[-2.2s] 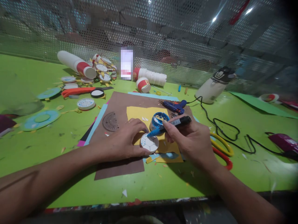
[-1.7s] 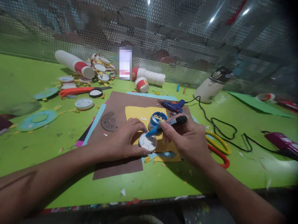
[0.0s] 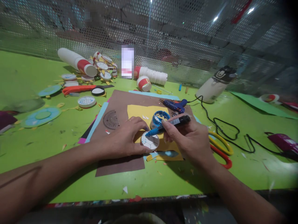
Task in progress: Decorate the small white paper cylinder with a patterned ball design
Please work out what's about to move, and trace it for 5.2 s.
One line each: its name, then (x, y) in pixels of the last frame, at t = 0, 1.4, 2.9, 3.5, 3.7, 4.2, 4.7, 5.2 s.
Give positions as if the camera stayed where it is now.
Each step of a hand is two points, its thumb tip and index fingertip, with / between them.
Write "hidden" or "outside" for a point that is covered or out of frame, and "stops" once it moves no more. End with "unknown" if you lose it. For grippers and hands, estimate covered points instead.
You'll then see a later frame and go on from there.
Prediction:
black marker with blue paint-covered tip: (169, 126) (172, 126) (170, 126) (171, 125) (171, 125) (170, 126) (175, 124) (172, 125)
right hand: (163, 124)/(166, 128) (167, 122)/(169, 127) (166, 119)/(170, 130) (166, 120)/(169, 128) (165, 121)/(168, 129) (163, 122)/(169, 131) (169, 116)/(173, 129) (166, 119)/(170, 129)

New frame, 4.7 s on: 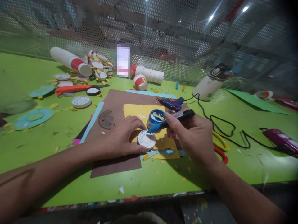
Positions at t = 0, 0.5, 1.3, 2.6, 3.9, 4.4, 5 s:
black marker with blue paint-covered tip: (170, 122) (168, 123) (177, 119) (172, 123) (163, 124) (163, 127) (167, 125)
right hand: (165, 114)/(169, 127) (161, 117)/(166, 128) (175, 110)/(177, 122) (169, 118)/(170, 122) (157, 125)/(159, 127) (154, 128)/(160, 132) (159, 123)/(163, 131)

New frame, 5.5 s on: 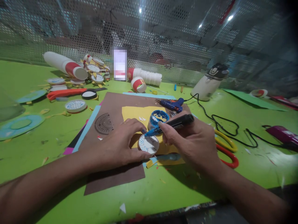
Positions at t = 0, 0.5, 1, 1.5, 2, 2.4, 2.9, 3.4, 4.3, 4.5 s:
black marker with blue paint-covered tip: (168, 126) (168, 127) (177, 123) (170, 125) (169, 125) (174, 123) (171, 125) stops
right hand: (160, 125)/(168, 137) (160, 126)/(165, 129) (167, 119)/(172, 126) (161, 122)/(167, 130) (159, 122)/(168, 133) (164, 119)/(173, 132) (163, 122)/(171, 133) (162, 123)/(170, 133) stops

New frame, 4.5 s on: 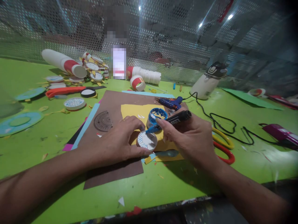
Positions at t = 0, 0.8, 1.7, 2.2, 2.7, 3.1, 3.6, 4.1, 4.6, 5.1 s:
black marker with blue paint-covered tip: (168, 123) (171, 122) (168, 123) (168, 124) (174, 120) (174, 122) (168, 123) (167, 123) stops
right hand: (158, 120)/(168, 130) (162, 117)/(170, 131) (158, 120)/(167, 130) (159, 121)/(169, 131) (163, 117)/(172, 131) (166, 117)/(172, 132) (161, 120)/(164, 126) (159, 120)/(163, 127) (156, 121)/(164, 130) (158, 121)/(163, 127)

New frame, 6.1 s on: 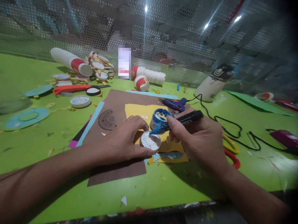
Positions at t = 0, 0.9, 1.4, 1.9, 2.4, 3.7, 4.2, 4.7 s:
black marker with blue paint-covered tip: (176, 123) (175, 111) (180, 108) (202, 106) (176, 122) (173, 123) (179, 120) (176, 122)
right hand: (167, 118)/(173, 131) (166, 113)/(166, 112) (174, 104)/(171, 110) (215, 88)/(202, 105) (168, 117)/(173, 121) (164, 119)/(169, 125) (171, 113)/(177, 122) (167, 116)/(173, 123)

